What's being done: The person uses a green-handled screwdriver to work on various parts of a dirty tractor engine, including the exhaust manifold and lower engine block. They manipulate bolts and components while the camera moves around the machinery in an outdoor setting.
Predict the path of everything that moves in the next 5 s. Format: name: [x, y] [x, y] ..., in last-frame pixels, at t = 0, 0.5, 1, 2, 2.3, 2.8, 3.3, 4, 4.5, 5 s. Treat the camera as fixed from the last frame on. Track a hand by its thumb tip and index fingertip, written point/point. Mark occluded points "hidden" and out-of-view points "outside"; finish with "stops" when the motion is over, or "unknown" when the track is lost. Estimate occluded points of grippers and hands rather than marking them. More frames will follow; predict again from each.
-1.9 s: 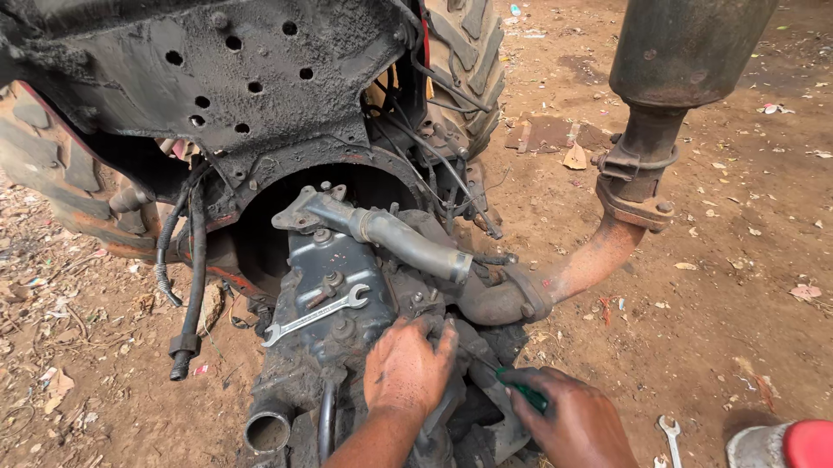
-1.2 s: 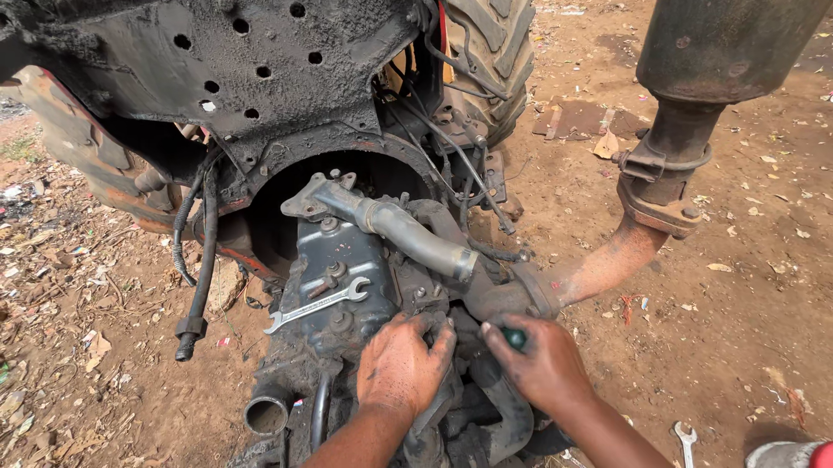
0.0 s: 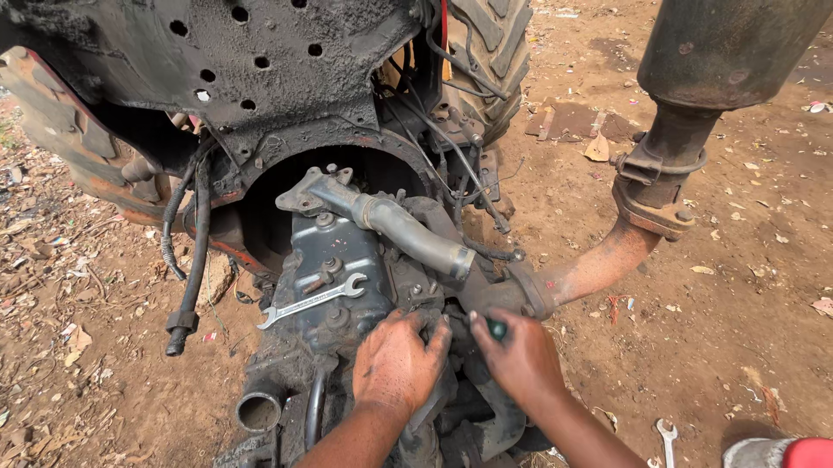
green-handled screwdriver: [493, 329] [489, 384] [493, 355] [475, 366] [489, 371] [499, 367] [508, 374] outside outside outside
left hand: [447, 329]/[422, 331] [447, 327]/[421, 331] [452, 326]/[430, 323] [455, 344]/[434, 344] [456, 349]/[436, 344] [455, 343]/[435, 341] [445, 341]/[427, 345] [444, 343]/[428, 337] stops
right hand: [475, 334]/[485, 333] [470, 375]/[471, 360] [463, 343]/[481, 338] [460, 360]/[476, 350] [466, 366]/[482, 356] [475, 358]/[493, 351] [475, 362]/[491, 357] outside outside outside

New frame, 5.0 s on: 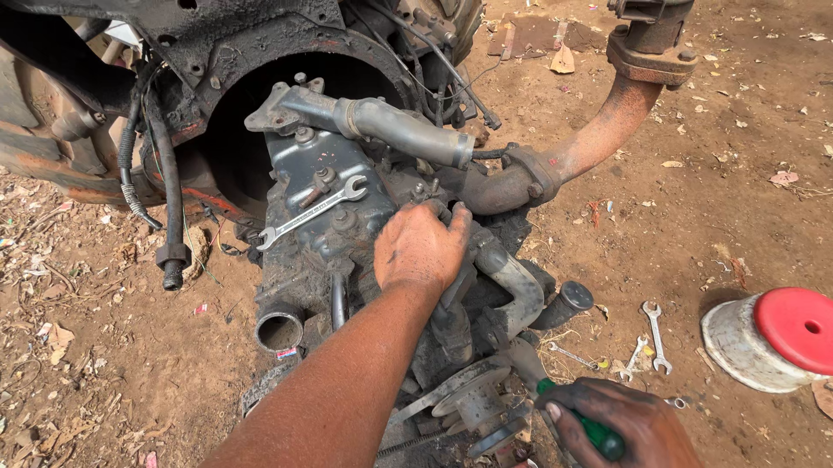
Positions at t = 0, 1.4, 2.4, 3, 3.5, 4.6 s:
green-handled screwdriver: [549, 391] [554, 416] [528, 382] [575, 379] [547, 305] [534, 308]
right hand: [549, 410]/[539, 388] [576, 414]/[567, 403] [532, 412]/[528, 396] [588, 398]/[578, 401] [532, 305]/[534, 316] [517, 299]/[519, 294]

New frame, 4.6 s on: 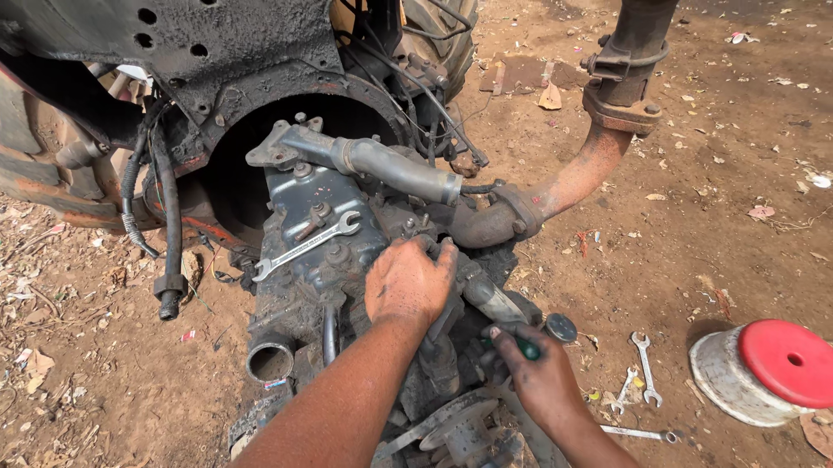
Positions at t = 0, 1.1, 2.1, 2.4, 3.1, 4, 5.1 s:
green-handled screwdriver: [518, 344] [490, 347] [526, 311] [520, 313] [520, 316] [513, 342] [536, 258]
right hand: [501, 335]/[504, 330] [520, 325]/[498, 338] [498, 310]/[505, 320] [500, 311]/[509, 318] [501, 307]/[513, 319] [495, 332]/[497, 335] [568, 236]/[554, 256]

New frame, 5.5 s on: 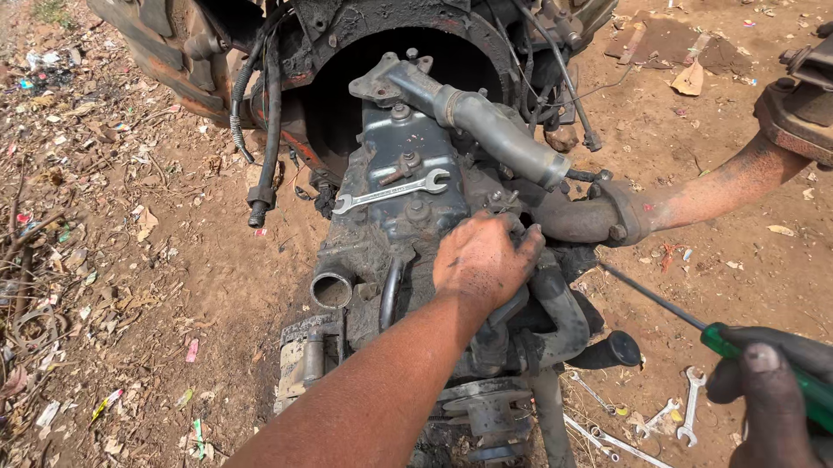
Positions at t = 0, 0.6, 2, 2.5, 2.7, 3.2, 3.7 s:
green-handled screwdriver: [718, 339] [717, 380] [452, 344] [506, 339] [484, 359] [473, 363] [484, 334]
left hand: [539, 234]/[511, 232] [532, 229]/[517, 217] [332, 409]/[333, 383] [334, 408]/[334, 384] [335, 407]/[334, 382] [334, 386]/[330, 350] [366, 359]/[348, 328]
right hand: [733, 347]/[722, 337] [767, 412]/[721, 378] [436, 345]/[463, 343] [490, 327]/[508, 335] [458, 343]/[486, 340] [456, 350]/[481, 344] [463, 329]/[471, 327]

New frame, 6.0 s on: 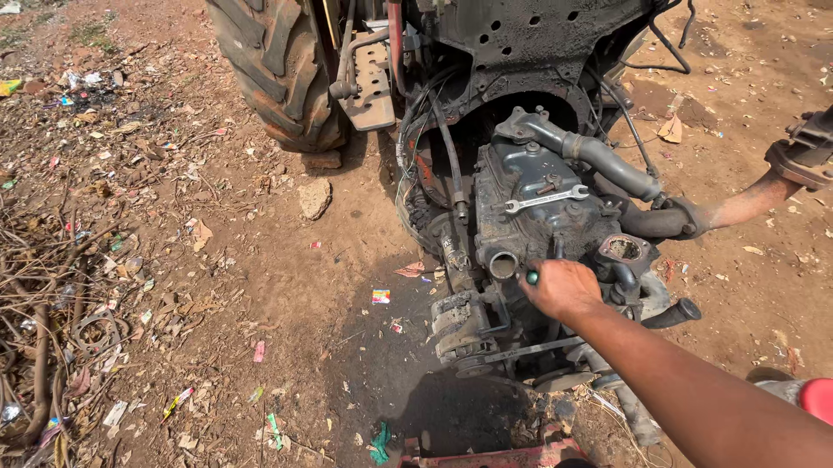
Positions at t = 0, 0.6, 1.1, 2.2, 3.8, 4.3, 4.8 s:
green-handled screwdriver: [531, 277] [531, 245] [543, 286] [532, 266] hidden [531, 346] [490, 338]
left hand: [386, 446]/[373, 427] [434, 371]/[416, 369] [529, 264]/[521, 256] [501, 259]/[503, 254] [465, 269]/[481, 260] [474, 282]/[483, 273] [474, 277]/[482, 272]
right hand: [521, 280]/[533, 271] [517, 254]/[532, 246] [533, 295]/[538, 288] [518, 262]/[538, 260] [522, 322]/[529, 328] [530, 327]/[539, 326] [462, 346]/[472, 346]

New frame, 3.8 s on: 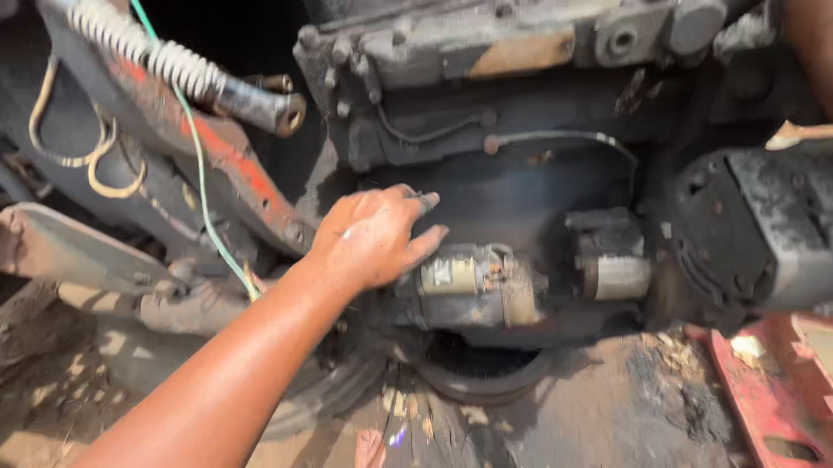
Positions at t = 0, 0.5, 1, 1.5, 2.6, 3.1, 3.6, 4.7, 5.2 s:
green-handled screwdriver: hidden outside [681, 193] [569, 311] [514, 293] [466, 273] [480, 281] [426, 250] [426, 224]
left hand: [438, 233]/[429, 198] [452, 254]/[431, 242] [444, 245]/[429, 241] [436, 239]/[429, 236] [428, 239]/[418, 243] [412, 237]/[405, 227] [412, 267]/[403, 253] [436, 245]/[417, 244] [428, 245]/[410, 247]
right hand: [750, 28]/[754, 35] outside [669, 284]/[662, 263] [560, 305]/[546, 300] [488, 300]/[501, 288] [447, 259]/[454, 246] [460, 279]/[469, 261] [432, 273]/[425, 248] [452, 247]/[429, 222]

